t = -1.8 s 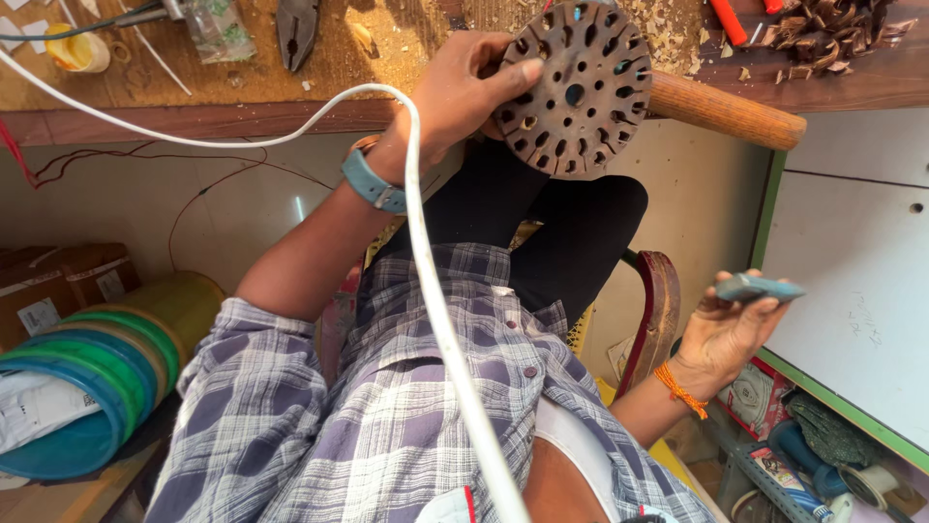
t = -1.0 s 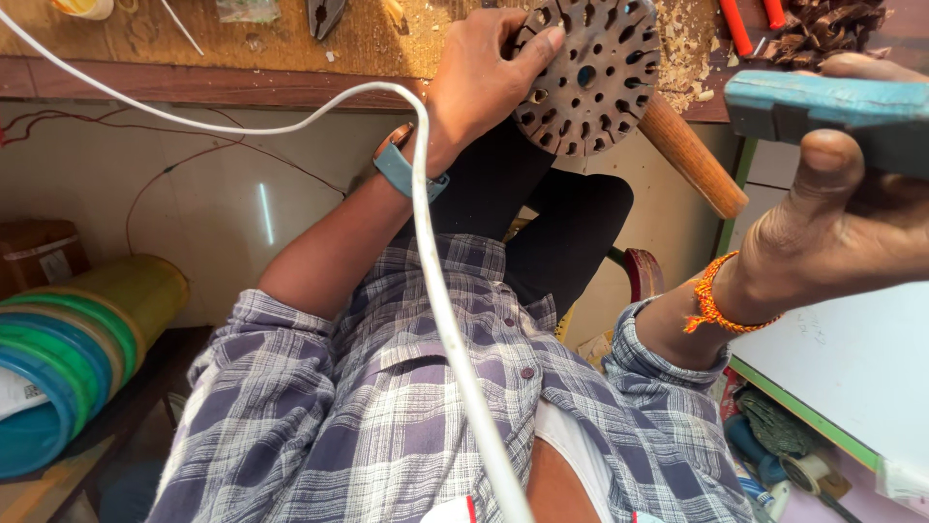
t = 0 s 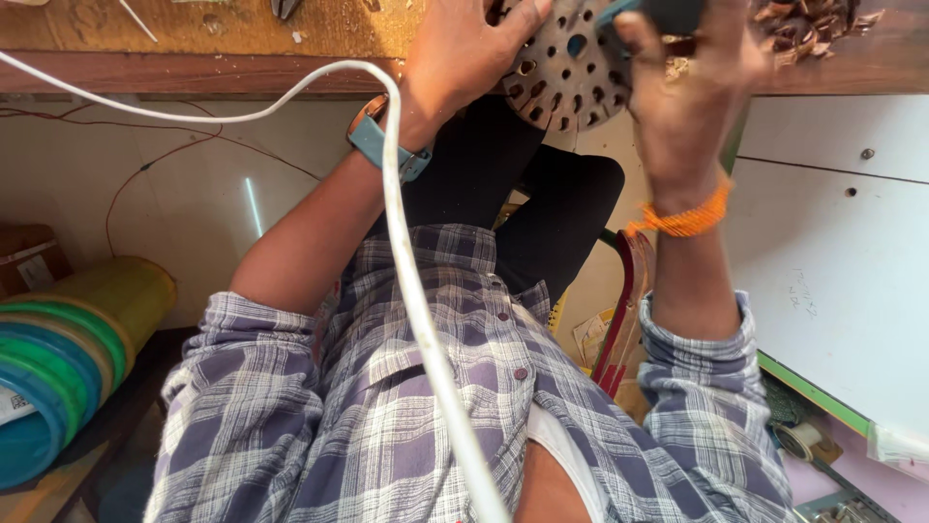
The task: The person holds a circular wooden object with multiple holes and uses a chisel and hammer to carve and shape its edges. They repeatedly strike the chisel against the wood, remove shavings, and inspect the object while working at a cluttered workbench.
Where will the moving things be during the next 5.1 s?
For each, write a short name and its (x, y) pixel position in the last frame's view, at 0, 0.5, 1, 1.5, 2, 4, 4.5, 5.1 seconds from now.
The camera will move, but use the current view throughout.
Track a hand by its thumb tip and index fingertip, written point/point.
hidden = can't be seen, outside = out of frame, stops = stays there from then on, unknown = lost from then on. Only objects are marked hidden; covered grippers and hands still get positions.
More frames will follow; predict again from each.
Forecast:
round slotted disc with holes: (575, 48) (578, 46) (579, 42) (580, 37) (573, 41) (617, 55) (608, 47) (604, 45)
flat blue metal chisel block: (656, 17) (675, 13) (691, 12) (707, 10) (753, 222) outside (847, 2) (667, 186)
right hand: (646, 25)/outside (706, 3)/outside (701, 6)/outside (704, 17)/outside (783, 223)/(801, 234) outside outside (707, 179)/(719, 147)

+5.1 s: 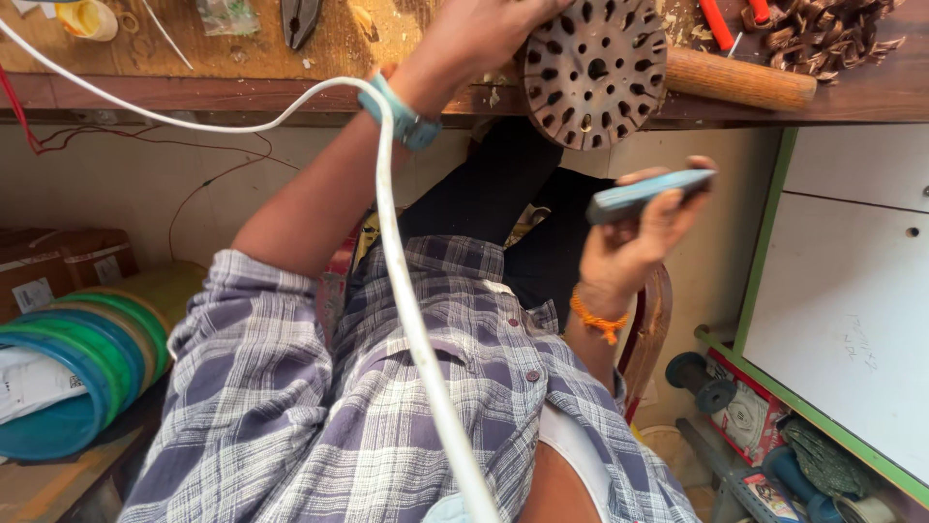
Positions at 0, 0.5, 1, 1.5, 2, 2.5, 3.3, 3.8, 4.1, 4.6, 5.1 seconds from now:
round slotted disc with holes: (595, 68) (592, 57) (546, 66) (550, 65) (543, 71) (555, 80) (538, 75) (548, 75) (546, 76) (551, 77) (559, 81)
flat blue metal chisel block: (650, 195) (654, 140) (646, 100) (724, 146) (725, 155) (719, 165) (697, 159) (612, 82) (598, 77) (659, 59) (659, 53)
left hand: (560, 1)/outside outside (530, 45)/outside (537, 72)/(515, 2) (504, 82)/(504, 6) (524, 93)/(517, 24) (518, 63)/(492, 8) (528, 55)/(504, 18) (530, 53)/(520, 40) (531, 49)/(526, 42) (530, 53)/(525, 61)
right hand: (685, 185)/(702, 159) (666, 141)/(701, 102) (666, 111)/(713, 58) (737, 153)/(800, 124) (735, 166)/(801, 143) (719, 170)/(797, 145) (704, 170)/(806, 128) (587, 94)/(652, 35) (603, 83)/(681, 27) (628, 76)/(694, 9) (608, 67)/(683, 10)

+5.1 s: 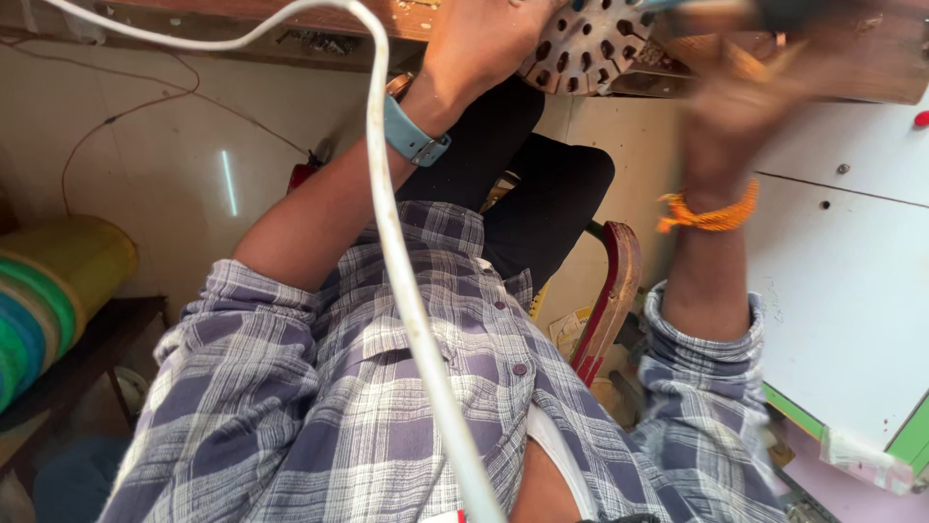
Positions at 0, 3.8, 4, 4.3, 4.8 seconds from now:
round slotted disc with holes: (585, 32) (579, 32) (582, 23) (586, 8) (636, 107)
flat blue metal chisel block: (726, 9) (655, 18) (703, 36) (801, 151) (664, 216)
right hand: (657, 20)/outside (615, 40)/outside (659, 59)/(753, 20) (796, 169)/(875, 137) (712, 196)/(708, 147)

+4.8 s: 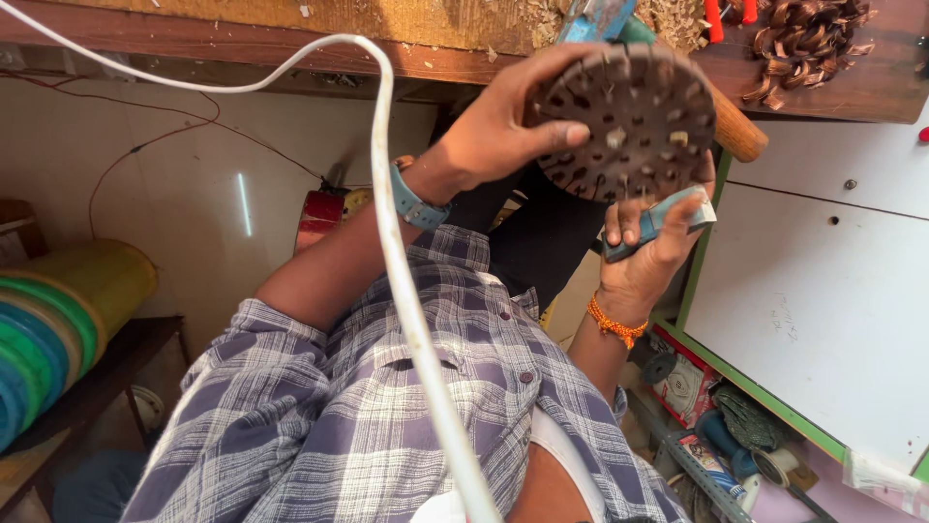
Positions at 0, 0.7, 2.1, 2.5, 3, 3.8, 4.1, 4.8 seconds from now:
round slotted disc with holes: (626, 123) (606, 147) (592, 91) (590, 92) (589, 96) (582, 95) (577, 92) (588, 89)
flat blue metal chisel block: (658, 225) (643, 221) (613, 181) (611, 185) (615, 188) (792, 178) (715, 55) (744, 42)
left hand: (589, 144)/(607, 56) (589, 153)/(600, 113) (558, 77)/(556, 24) (571, 87)/(570, 11) (577, 96)/(564, 9) (569, 83)/outside (569, 80)/outside (575, 74)/(547, 20)
right hand: (701, 205)/(697, 159) (642, 187)/(662, 178) (627, 132)/(631, 135) (628, 133)/(631, 136) (647, 137)/(628, 136) (748, 187)/(844, 147) (671, 63)/(762, 5) (693, 65)/(791, 27)

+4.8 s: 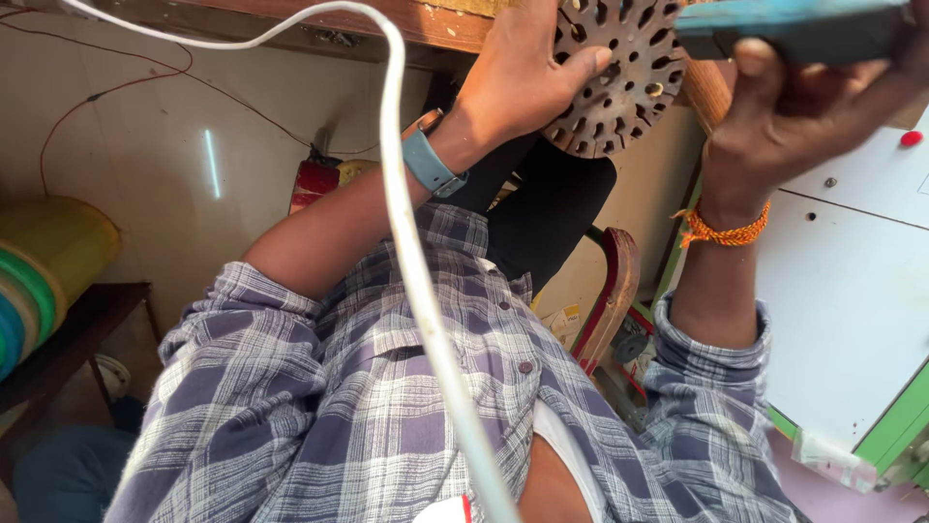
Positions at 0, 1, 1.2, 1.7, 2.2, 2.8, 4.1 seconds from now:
flat blue metal chisel block: (791, 30) (685, 27) (744, 14) (681, 33) (728, 22) (692, 21) (696, 34)
left hand: (600, 53)/outside (598, 48)/(577, 7) (599, 48)/outside (597, 44)/(576, 4) (599, 47)/(577, 9) (604, 45)/(580, 15) unknown
right hand: (730, 51)/(847, 17) (695, 57)/outside (700, 43)/outside (681, 58)/(743, 5) (666, 62)/(735, 3) (697, 40)/outside (717, 32)/outside

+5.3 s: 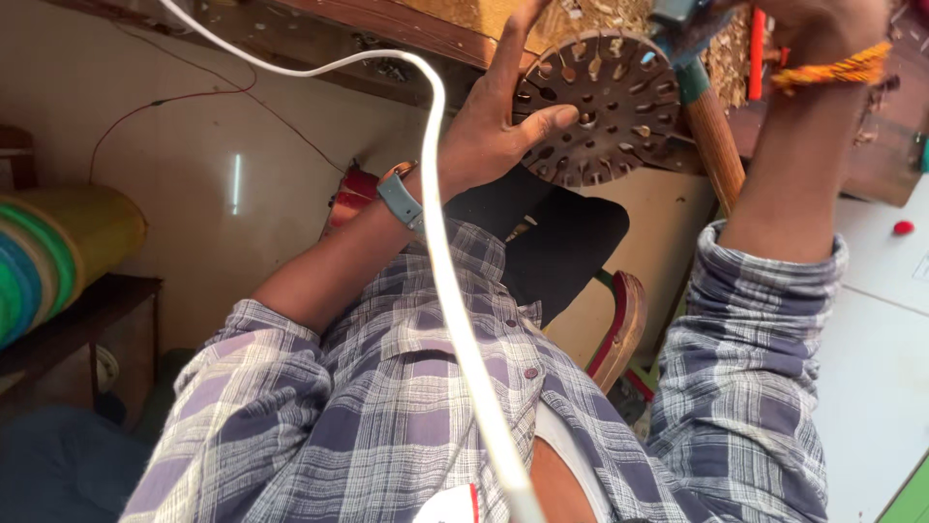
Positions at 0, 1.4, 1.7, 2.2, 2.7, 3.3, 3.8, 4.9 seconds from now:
round slotted disc with holes: (597, 109) (634, 53) (608, 22) outside outside (618, 46) (616, 21) outside
flat blue metal chisel block: (685, 19) hidden hidden outside stops
left hand: (571, 116)/(523, 7) (596, 145)/(627, 13) (585, 113)/outside (571, 40)/outside (573, 36)/outside (606, 75)/(601, 38) (611, 51)/outside outside
right hand: (720, 35)/outside (641, 91)/(670, 49) (630, 95)/(620, 43) (563, 110)/(554, 68) (553, 110)/(557, 68) (559, 110)/(567, 81) (580, 109)/(586, 79) (716, 180)/(708, 159)

